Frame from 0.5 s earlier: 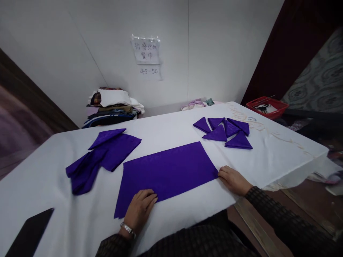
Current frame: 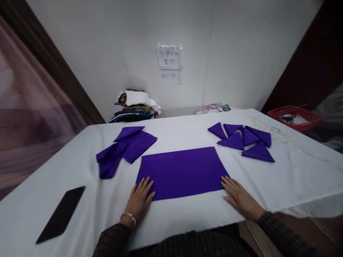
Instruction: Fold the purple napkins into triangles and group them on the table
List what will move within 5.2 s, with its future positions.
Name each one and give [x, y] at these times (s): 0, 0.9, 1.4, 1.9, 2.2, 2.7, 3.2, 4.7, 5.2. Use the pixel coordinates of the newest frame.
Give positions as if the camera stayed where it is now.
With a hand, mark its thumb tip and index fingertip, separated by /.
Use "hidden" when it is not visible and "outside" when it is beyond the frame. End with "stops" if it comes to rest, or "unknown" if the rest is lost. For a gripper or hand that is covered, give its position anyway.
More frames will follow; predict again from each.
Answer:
purple napkin: [181, 172] [183, 172] [178, 175] [182, 173] [185, 173] [185, 173] [186, 173] [188, 176] [186, 177]
left hand: [152, 193]/[153, 181] [167, 162]/[164, 154] [168, 161]/[163, 154] [168, 161]/[164, 154] [169, 161]/[164, 154] [170, 160]/[165, 154] [199, 160]/[194, 152] [133, 207]/[134, 207] [132, 208]/[135, 208]
right hand: [224, 197]/[219, 183] [165, 163]/[168, 153] [190, 155]/[192, 148] [202, 152]/[206, 147] [172, 163]/[174, 153] [202, 155]/[203, 149] [202, 156]/[203, 149] [150, 202]/[147, 199] [142, 203]/[143, 206]

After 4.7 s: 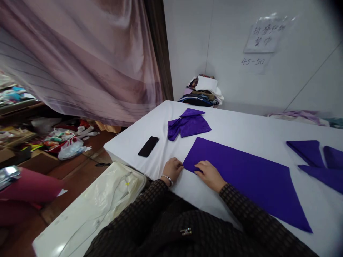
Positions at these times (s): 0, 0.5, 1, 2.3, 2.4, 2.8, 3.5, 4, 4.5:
left hand: [182, 167]/[182, 167] [182, 166]/[183, 168] [182, 167]/[183, 168] [213, 148]/[211, 141] [214, 149]/[210, 141] [214, 150]/[208, 140] [215, 145]/[209, 139] [252, 151]/[244, 143] [222, 142]/[217, 135]
right hand: [196, 171]/[194, 168] [189, 168]/[189, 171] [187, 166]/[187, 170] [213, 151]/[216, 143] [213, 151]/[216, 144] [218, 152]/[220, 146] [278, 170]/[283, 165] stops

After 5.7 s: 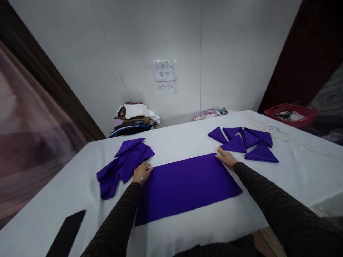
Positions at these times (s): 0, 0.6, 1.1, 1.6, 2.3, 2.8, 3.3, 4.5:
purple napkin: [185, 186] [184, 186] [182, 180] [178, 179] [178, 180] [179, 189] [186, 188] [188, 173]
left hand: [151, 167]/[151, 165] [151, 168]/[152, 168] [148, 175]/[150, 174] [143, 194]/[144, 185] [145, 194]/[147, 182] [146, 215]/[152, 206] [165, 192]/[158, 198] [170, 160]/[170, 161]
right hand: [216, 155]/[216, 148] [215, 156]/[212, 153] [199, 143]/[199, 140] [156, 201]/[151, 183] [165, 256]/[160, 214] [201, 235]/[180, 233] [210, 186]/[203, 184] [201, 156]/[200, 149]

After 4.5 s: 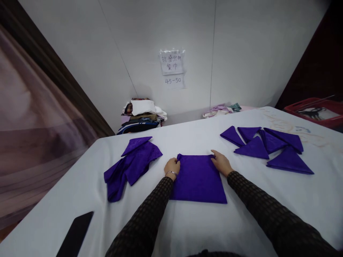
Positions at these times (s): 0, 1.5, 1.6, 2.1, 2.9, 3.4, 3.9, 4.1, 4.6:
purple napkin: [197, 177] [198, 176] [197, 176] [197, 176] [196, 175] [197, 177] [192, 191] [193, 192] [195, 193]
left hand: [178, 162]/[179, 162] [193, 183]/[188, 171] [193, 183]/[188, 171] [190, 165]/[184, 157] [193, 206]/[199, 193] [173, 190]/[182, 183] [158, 189]/[163, 179] [164, 179]/[161, 175] [166, 180]/[164, 181]
right hand: [213, 159]/[211, 151] [205, 166]/[205, 156] [204, 166]/[205, 156] [200, 202]/[197, 182] [222, 206]/[208, 190] [215, 204]/[204, 199] unknown

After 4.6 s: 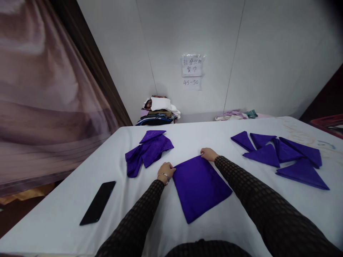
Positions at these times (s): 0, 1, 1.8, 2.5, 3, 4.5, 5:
purple napkin: [199, 186] [209, 171] [209, 171] [209, 173] [208, 173] [209, 170] [210, 169]
left hand: [174, 169]/[172, 169] [201, 163]/[200, 154] [204, 170]/[199, 159] [203, 170]/[198, 160] [212, 157]/[209, 150] [195, 192]/[204, 184] [204, 187]/[210, 183]
right hand: [202, 156]/[200, 154] [231, 160]/[228, 159] [199, 160]/[198, 151] [204, 158]/[205, 149] [213, 165]/[213, 155] [233, 174]/[231, 162] [231, 195]/[221, 180]

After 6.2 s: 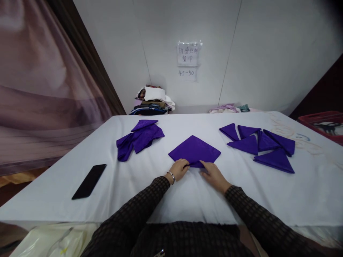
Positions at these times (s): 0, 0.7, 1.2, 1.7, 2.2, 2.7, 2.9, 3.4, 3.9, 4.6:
purple napkin: [194, 152] [193, 172] [193, 170] [192, 170] [191, 171] stops
left hand: [188, 167]/[190, 168] [184, 164]/[186, 170] [177, 170]/[176, 164] [169, 175]/[169, 168] [168, 178]/[169, 171] [167, 179]/[169, 171] [167, 179]/[169, 171] [167, 179]/[169, 171] [165, 179]/[167, 172] [166, 177]/[168, 171]
right hand: [202, 172]/[198, 163] [198, 167]/[198, 169] [199, 160]/[197, 160] [197, 160]/[196, 158] [198, 160]/[197, 156] [195, 156]/[197, 153] [195, 156]/[195, 153] [194, 157]/[194, 154] [193, 157]/[194, 151] [194, 156]/[194, 150]

